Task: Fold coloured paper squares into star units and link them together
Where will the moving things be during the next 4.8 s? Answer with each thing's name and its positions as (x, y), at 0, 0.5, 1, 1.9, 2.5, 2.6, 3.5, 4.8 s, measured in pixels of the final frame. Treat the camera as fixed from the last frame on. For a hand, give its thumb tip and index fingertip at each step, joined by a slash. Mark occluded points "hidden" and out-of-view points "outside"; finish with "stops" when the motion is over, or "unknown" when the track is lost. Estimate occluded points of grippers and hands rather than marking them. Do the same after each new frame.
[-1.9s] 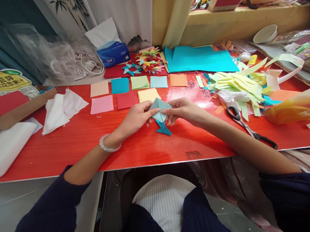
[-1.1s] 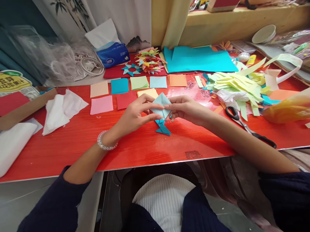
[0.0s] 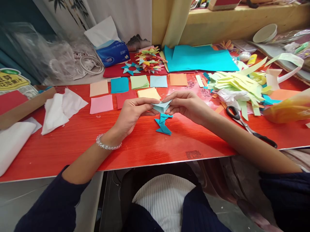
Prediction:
light blue origami paper: (162, 107) (161, 108) (159, 106) (159, 107) (155, 106) (156, 108) (155, 115) (160, 111)
left hand: (154, 105)/(159, 102) (160, 107)/(155, 105) (159, 107)/(158, 100) (163, 107)/(157, 102) (154, 103)/(155, 107) (157, 104)/(155, 110) (157, 103)/(157, 111) (154, 102)/(160, 98)
right hand: (168, 104)/(163, 102) (167, 108)/(161, 104) (161, 105)/(160, 110) (159, 109)/(166, 115) (156, 112)/(162, 119) (155, 117)/(162, 123) (155, 120)/(171, 130) (161, 109)/(166, 113)

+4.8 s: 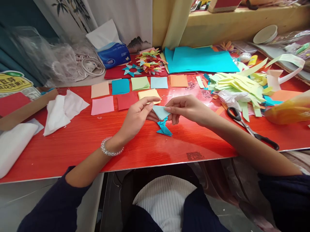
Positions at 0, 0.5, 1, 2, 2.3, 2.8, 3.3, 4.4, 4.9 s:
light blue origami paper: (160, 112) (164, 107) (164, 107) (163, 108) (163, 110) (163, 112) (164, 108) stops
left hand: (155, 104)/(161, 100) (163, 113)/(164, 99) (163, 112)/(165, 101) (166, 113)/(164, 108) (161, 108)/(164, 108) (161, 107)/(157, 115) (160, 104)/(154, 114) (159, 114)/(164, 110) (159, 110)/(162, 110)
right hand: (162, 110)/(167, 115) (164, 106)/(169, 114) (161, 108)/(171, 118) (160, 111)/(165, 117) (160, 112)/(166, 118) (158, 115)/(167, 120) (161, 111)/(169, 116) (164, 104)/(161, 109) (163, 106)/(159, 106)

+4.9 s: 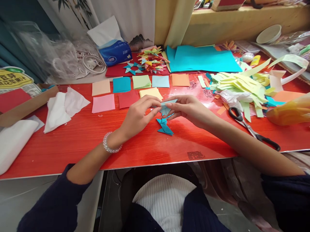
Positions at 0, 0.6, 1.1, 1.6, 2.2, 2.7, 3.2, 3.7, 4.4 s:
left hand: (161, 109)/(163, 109) (159, 107)/(160, 107) (160, 108)/(162, 107) (162, 106)/(159, 104) (162, 106)/(159, 105) (163, 107)/(159, 104) (163, 107)/(159, 103) (163, 108)/(159, 103) (159, 107)/(158, 100)
right hand: (165, 105)/(160, 105) (167, 104)/(164, 97) (168, 102)/(169, 105) (168, 104)/(171, 107) (166, 104)/(168, 107) (167, 103)/(163, 102) (167, 103)/(164, 102) (167, 104)/(165, 102) (163, 109)/(167, 111)

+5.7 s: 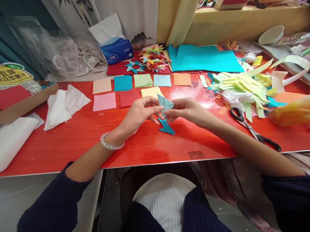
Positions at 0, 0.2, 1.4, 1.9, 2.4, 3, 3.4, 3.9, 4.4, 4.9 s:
light blue origami paper: (165, 104) (165, 110) (164, 113) (164, 108) (161, 104) (164, 104) (165, 106) (165, 114) (168, 117) (162, 107)
left hand: (168, 107)/(163, 107) (169, 107)/(162, 114) (167, 107)/(168, 106) (167, 114)/(173, 103) (167, 105)/(166, 99) (168, 106)/(164, 111) (167, 106)/(161, 112) (166, 112)/(161, 119) (173, 121)/(165, 118) (170, 107)/(154, 114)
right hand: (164, 113)/(166, 115) (163, 118)/(164, 121) (163, 117)/(164, 124) (166, 111)/(160, 117) (161, 119)/(159, 117) (162, 112)/(165, 119) (161, 115)/(164, 121) (163, 117)/(161, 121) (164, 116)/(161, 121) (164, 115)/(165, 122)

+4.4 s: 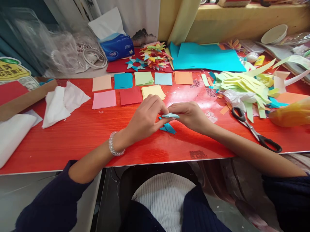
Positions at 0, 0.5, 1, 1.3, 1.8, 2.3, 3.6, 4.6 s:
light blue origami paper: (170, 116) (164, 105) (168, 107) (164, 108) (165, 109) (163, 99) (167, 99) (167, 108)
left hand: (175, 120)/(166, 117) (172, 105)/(155, 112) (170, 104)/(165, 106) (169, 101)/(162, 107) (172, 110)/(164, 112) (162, 95)/(157, 95) (162, 103)/(165, 95) (167, 108)/(165, 107)
right hand: (166, 115)/(162, 119) (165, 114)/(166, 121) (170, 114)/(170, 124) (163, 118)/(164, 119) (164, 117)/(166, 123) (179, 86)/(175, 97) (169, 103)/(166, 102) (166, 111)/(163, 94)

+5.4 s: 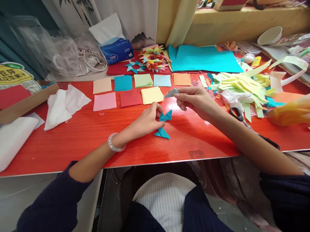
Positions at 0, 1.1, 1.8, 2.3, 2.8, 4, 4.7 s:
light blue origami paper: (172, 94) (178, 93) (181, 97) (180, 98) (179, 101) (178, 98) (176, 97)
linked teal star units: (162, 124) (156, 108) (159, 105) (158, 104) (158, 104) (158, 105) (157, 108)
left hand: (166, 123)/(163, 113) (161, 98)/(160, 97) (161, 100)/(161, 98) (160, 99)/(160, 97) (161, 99)/(160, 97) stops
right hand: (173, 95)/(170, 97) (172, 98)/(173, 93) (176, 99)/(174, 97) (176, 101)/(172, 97) (178, 103)/(169, 101) (175, 102)/(172, 98) (168, 102)/(169, 100)

